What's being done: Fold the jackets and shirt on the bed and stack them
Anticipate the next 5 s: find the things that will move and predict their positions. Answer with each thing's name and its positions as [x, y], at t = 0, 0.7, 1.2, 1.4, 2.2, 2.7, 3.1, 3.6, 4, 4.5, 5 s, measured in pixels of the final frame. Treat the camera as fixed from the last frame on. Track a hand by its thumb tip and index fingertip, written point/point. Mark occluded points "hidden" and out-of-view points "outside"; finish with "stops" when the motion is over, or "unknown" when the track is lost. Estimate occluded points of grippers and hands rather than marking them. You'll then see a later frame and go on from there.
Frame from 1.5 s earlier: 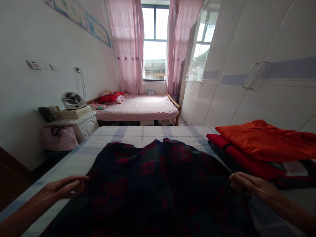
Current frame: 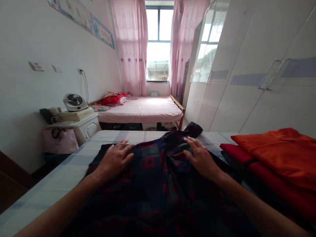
dark navy shirt with red and green pattern: [157, 181] [148, 195] [156, 183] [157, 179] [154, 175] [147, 194] [155, 197] [157, 202] [149, 187] [148, 183] [156, 205]
left hand: [129, 154]/[131, 144] [95, 169]/[98, 165] [106, 149]/[111, 142] [108, 149]/[112, 146] [109, 139]/[107, 135] [100, 174]/[104, 165] unknown
right hand: [187, 150]/[185, 139] [199, 179]/[193, 168] [207, 152]/[209, 146] [206, 154]/[208, 151] [209, 154]/[208, 153] [203, 157]/[202, 147] [229, 187]/[223, 172] [245, 229]/[237, 215] [226, 165]/[216, 160] [220, 167]/[214, 165] [254, 228]/[237, 210]

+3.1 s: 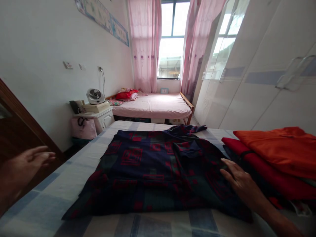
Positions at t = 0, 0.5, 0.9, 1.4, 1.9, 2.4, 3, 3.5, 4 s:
dark navy shirt with red and green pattern: [160, 172] [162, 172] [157, 161] [156, 158] [161, 172] [163, 176] [166, 176] stops
right hand: [222, 170]/[220, 160] [230, 199]/[227, 192] [221, 151]/[215, 149] [217, 154]/[213, 153] [236, 196]/[227, 187] [243, 209]/[233, 201] [240, 205]/[233, 202] [240, 195]/[234, 190] [218, 179]/[216, 173]

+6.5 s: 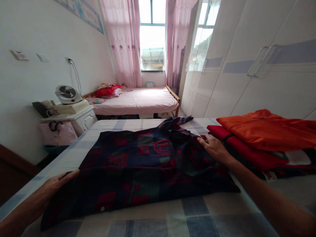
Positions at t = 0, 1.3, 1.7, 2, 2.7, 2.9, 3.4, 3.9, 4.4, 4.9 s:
dark navy shirt with red and green pattern: [146, 170] [149, 167] [153, 168] [154, 167] [153, 166] [153, 167] [155, 166] [156, 168] [153, 171] [154, 168]
left hand: [80, 170]/[83, 175] [59, 188]/[58, 174] [79, 188]/[85, 172] [94, 193]/[97, 179] [182, 140]/[184, 138] [168, 130]/[172, 129] [115, 170]/[113, 162] [103, 176]/[108, 166] [162, 158]/[163, 153] [132, 142]/[136, 139]
right hand: [198, 137]/[199, 137] [218, 179]/[210, 167] [217, 179]/[211, 168] [208, 188]/[204, 187] [211, 188]/[207, 186] [211, 188]/[207, 186] [211, 184]/[208, 178] [203, 174]/[200, 173] [201, 184]/[195, 183] [203, 150]/[199, 148]

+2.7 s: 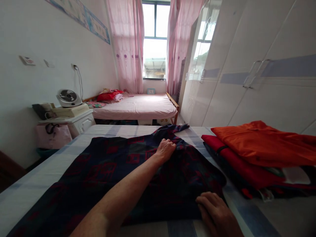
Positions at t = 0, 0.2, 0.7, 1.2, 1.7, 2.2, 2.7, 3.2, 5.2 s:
dark navy shirt with red and green pattern: [141, 176] [139, 178] [141, 178] [141, 180] [139, 183] [141, 180] [138, 174] [139, 172] [127, 188]
left hand: [174, 149]/[176, 147] [159, 139]/[163, 137] [96, 181]/[97, 170] [81, 187]/[90, 175] [150, 169]/[152, 163] [121, 149]/[126, 146] [100, 142]/[106, 140] [103, 137]/[102, 140] [65, 170]/[70, 169]
right hand: [201, 206]/[197, 204] [201, 206]/[196, 204] [200, 202]/[198, 194] [193, 190]/[189, 188] [189, 201]/[182, 200] [194, 162]/[190, 160] [177, 135]/[179, 137] [178, 132]/[179, 136] [186, 160]/[182, 158]

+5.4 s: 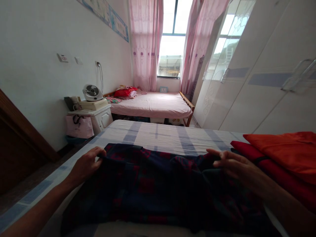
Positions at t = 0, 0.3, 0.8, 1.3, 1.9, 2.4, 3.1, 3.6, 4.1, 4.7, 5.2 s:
dark navy shirt with red and green pattern: [160, 186] [162, 187] [163, 186] [165, 187] [165, 185] [167, 186] [161, 186] [169, 186] stops
left hand: [101, 159]/[104, 157] [100, 162]/[103, 161] [107, 161]/[108, 160] [110, 161]/[112, 161] [108, 165]/[109, 164] [146, 162]/[150, 159] [184, 160]/[190, 159] [141, 169]/[138, 155] [136, 162]/[137, 152] [138, 165]/[134, 166] [129, 149]/[125, 146]

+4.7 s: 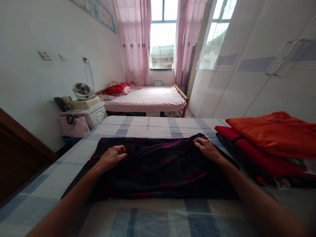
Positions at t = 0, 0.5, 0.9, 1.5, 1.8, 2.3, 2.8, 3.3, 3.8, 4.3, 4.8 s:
dark navy shirt with red and green pattern: [158, 168] [158, 168] [156, 168] [152, 168] [153, 168] [151, 167] [150, 169] [156, 166] [130, 165] [115, 171] [117, 168]
left hand: [127, 153]/[125, 155] [117, 140]/[114, 138] [119, 147]/[118, 139] [128, 158]/[128, 149] [125, 156]/[126, 148] [164, 168]/[160, 154] [164, 171]/[161, 156] [165, 170]/[162, 156] [154, 164]/[159, 157] [84, 217]/[90, 211] [95, 189]/[104, 180]
right hand: [195, 142]/[193, 143] [195, 140]/[192, 141] [175, 155]/[171, 150] [178, 158]/[177, 148] [196, 154]/[195, 144] [234, 169]/[238, 166] [236, 173]/[237, 171] [221, 161]/[218, 159] [162, 120]/[161, 117] [150, 139]/[153, 136] [152, 147]/[152, 148]

